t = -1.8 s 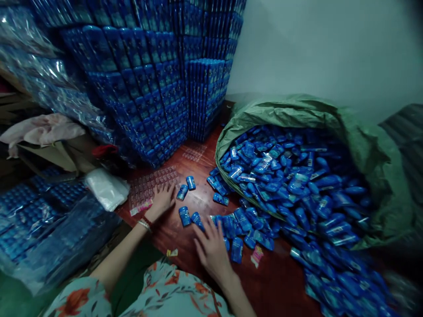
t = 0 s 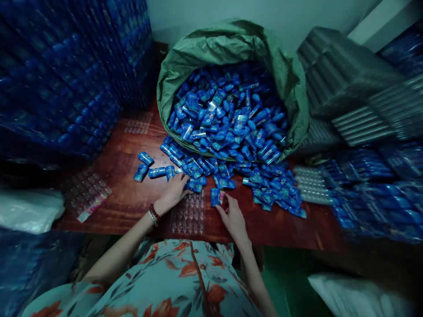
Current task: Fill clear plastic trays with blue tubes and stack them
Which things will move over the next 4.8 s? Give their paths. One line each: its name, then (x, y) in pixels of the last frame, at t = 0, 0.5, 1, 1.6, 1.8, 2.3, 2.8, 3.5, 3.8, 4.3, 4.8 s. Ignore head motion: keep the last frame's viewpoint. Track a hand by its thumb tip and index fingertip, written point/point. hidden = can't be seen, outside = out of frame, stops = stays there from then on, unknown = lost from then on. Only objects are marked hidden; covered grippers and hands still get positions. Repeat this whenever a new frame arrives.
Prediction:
clear plastic tray: (188, 214) (198, 211) (198, 220) (207, 217) stops
blue tube: (194, 186) (178, 197) (181, 199) (193, 195) (193, 196) (206, 202) (205, 199) (200, 195) (197, 193) (192, 189) (192, 189)
blue tube: (215, 197) (217, 192) (212, 188) (228, 193) (236, 205) (228, 213) (220, 206) (209, 198) (204, 198) stops
left hand: (191, 190)/(190, 181) (176, 205)/(171, 209) (180, 205)/(179, 208) (186, 200)/(189, 194) (184, 203)/(189, 197) (193, 207)/(198, 202) (185, 204)/(193, 203) (190, 203)/(193, 201) (189, 202)/(193, 198) (187, 182)/(187, 172) (163, 198)/(170, 187)
right hand: (218, 203)/(223, 194) (219, 199)/(222, 191) (216, 196)/(216, 185) (226, 200)/(229, 189) (234, 204)/(236, 200) (223, 222)/(224, 208) (219, 214)/(216, 213) (210, 207)/(202, 198) (203, 203)/(202, 200) (204, 184)/(197, 174) (226, 223)/(227, 216)

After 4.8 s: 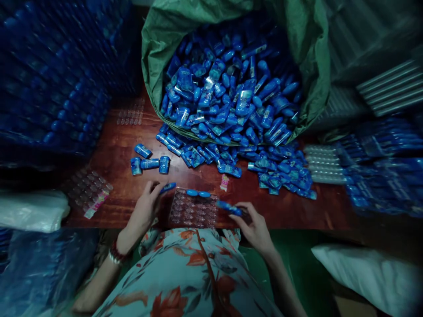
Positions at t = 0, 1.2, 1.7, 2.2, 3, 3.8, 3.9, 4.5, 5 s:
clear plastic tray: (194, 210) (195, 201) (192, 200) (192, 200) (190, 205) (188, 200) stops
blue tube: (168, 188) (184, 190) stops
blue tube: (229, 208) (202, 191) (196, 190) stops
blue tube: hidden (163, 166) (163, 166) (182, 194) stops
blue tube: hidden hidden (185, 160) (203, 200) (197, 196) stops
blue tube: hidden hidden hidden hidden hidden (160, 183) (165, 200) (187, 203) (187, 198)
blue tube: hidden hidden hidden hidden hidden (224, 197) (219, 203) (198, 203) (193, 197)
left hand: (163, 192)/(169, 180) (178, 182)/(181, 174) (165, 167)/(163, 163) (179, 196)/(184, 192) (180, 186)/(183, 182) (162, 183)/(159, 177) (165, 200)/(161, 194) (180, 208)/(188, 206) (179, 205)/(186, 198)
right hand: (230, 212)/(231, 204) (206, 186)/(203, 178) (190, 159)/(188, 151) (210, 203)/(208, 199) (200, 195)/(198, 188) (225, 197)/(224, 193) (222, 203)/(218, 197) (204, 208)/(196, 206) (196, 204)/(192, 200)

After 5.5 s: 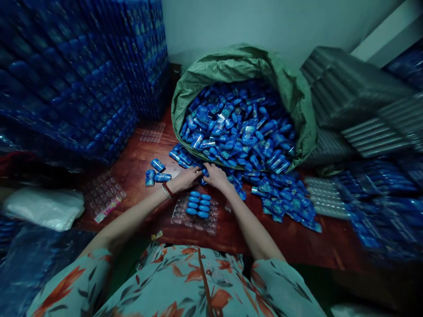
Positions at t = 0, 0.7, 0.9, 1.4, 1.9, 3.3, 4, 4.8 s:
blue tube: (204, 174) (207, 223) (201, 223) (203, 220) (201, 215) stops
blue tube: hidden hidden hidden (173, 192) (169, 208) (189, 212) stops
blue tube: hidden hidden hidden hidden hidden (231, 207) (203, 224) (197, 221)
left hand: (198, 181)/(203, 176) (195, 180)/(202, 179) (189, 178)/(197, 176) (172, 192)/(170, 186) (164, 212)/(168, 204) (198, 185)/(207, 183) (237, 187)/(244, 189) (178, 223)/(184, 215)
right hand: (205, 174)/(204, 165) (214, 229)/(208, 222) (209, 230)/(198, 221) (203, 228)/(197, 217) (235, 212)/(233, 205) (230, 207)/(234, 206) (214, 231)/(206, 223) (203, 226)/(196, 221)

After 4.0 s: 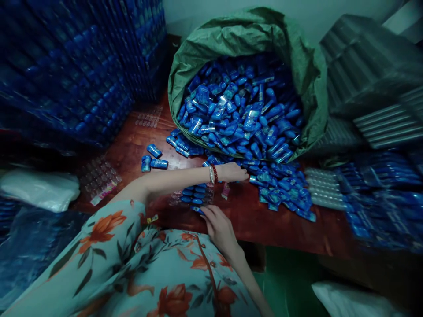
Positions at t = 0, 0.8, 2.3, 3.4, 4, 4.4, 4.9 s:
blue tube: (198, 210) (191, 206) stops
blue tube: (159, 164) (159, 164) (162, 162) (160, 172) (158, 173) (169, 179) (176, 175)
blue tube: hidden (219, 174) (217, 178) (222, 189) (219, 179) (210, 180) (207, 179)
left hand: (235, 175)/(242, 177) (172, 208)/(179, 201) (162, 165)/(164, 161) (159, 176)/(161, 170) (157, 176)/(156, 171) (170, 183)/(169, 176) (169, 176)/(174, 175)
right hand: (209, 217)/(200, 209) (197, 212)/(191, 207) (225, 186)/(219, 176) (224, 190)/(227, 185) (221, 178)/(225, 174) (214, 184)/(209, 177) (217, 186)/(203, 176)

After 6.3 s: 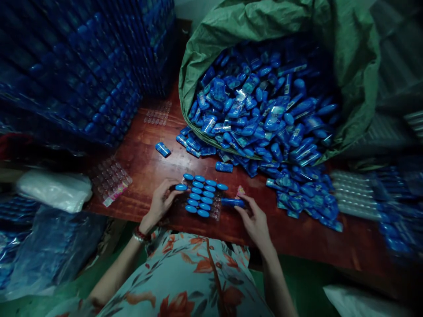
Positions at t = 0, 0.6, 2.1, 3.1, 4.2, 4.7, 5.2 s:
blue tube: (180, 188) (187, 181) (184, 186) stops
blue tube: (232, 203) (221, 190) (220, 194) stops
blue tube: (163, 150) (163, 150) (163, 188) (182, 190) (183, 194) stops
blue tube: (224, 166) (224, 166) (240, 200) (217, 198) (219, 202) stops
blue tube: hidden hidden hidden hidden (176, 159) (173, 199) (180, 200)
blue tube: hidden hidden hidden hidden (234, 207) (218, 206) (217, 206)
left hand: (178, 188)/(179, 186) (180, 184)/(188, 179) (161, 187)/(158, 183) (180, 196)/(188, 191) (179, 165)/(180, 152) (170, 202)/(172, 197) (175, 206)/(189, 202)
right hand: (237, 205)/(237, 197) (228, 196)/(217, 194) (238, 200)/(239, 194) (221, 202)/(217, 197) (236, 209)/(239, 203) (223, 211)/(216, 209) (226, 214)/(214, 211)

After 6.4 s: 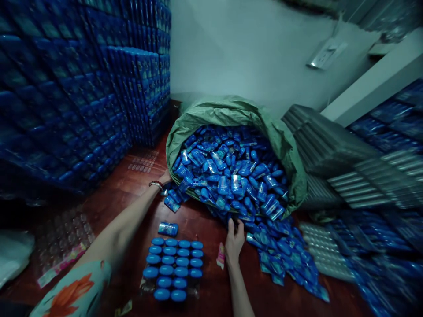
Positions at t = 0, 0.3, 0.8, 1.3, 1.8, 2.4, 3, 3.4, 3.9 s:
clear plastic tray: (172, 269) (172, 269) (172, 269) (172, 269) (172, 269) (172, 269) (172, 269) (172, 269) (171, 290)
blue tube: hidden hidden hidden hidden (211, 221) (210, 294) (199, 308) (194, 305) (193, 305)
blue tube: hidden hidden hidden hidden hidden hidden (121, 312) (140, 309) (145, 293)
right hand: (229, 219)/(231, 215) (216, 208)/(219, 201) (206, 226)/(203, 216) (225, 236)/(222, 232) (211, 227)/(211, 218) (215, 292)/(218, 283) outside/(200, 306) outside/(188, 307) (197, 308)/(190, 293)

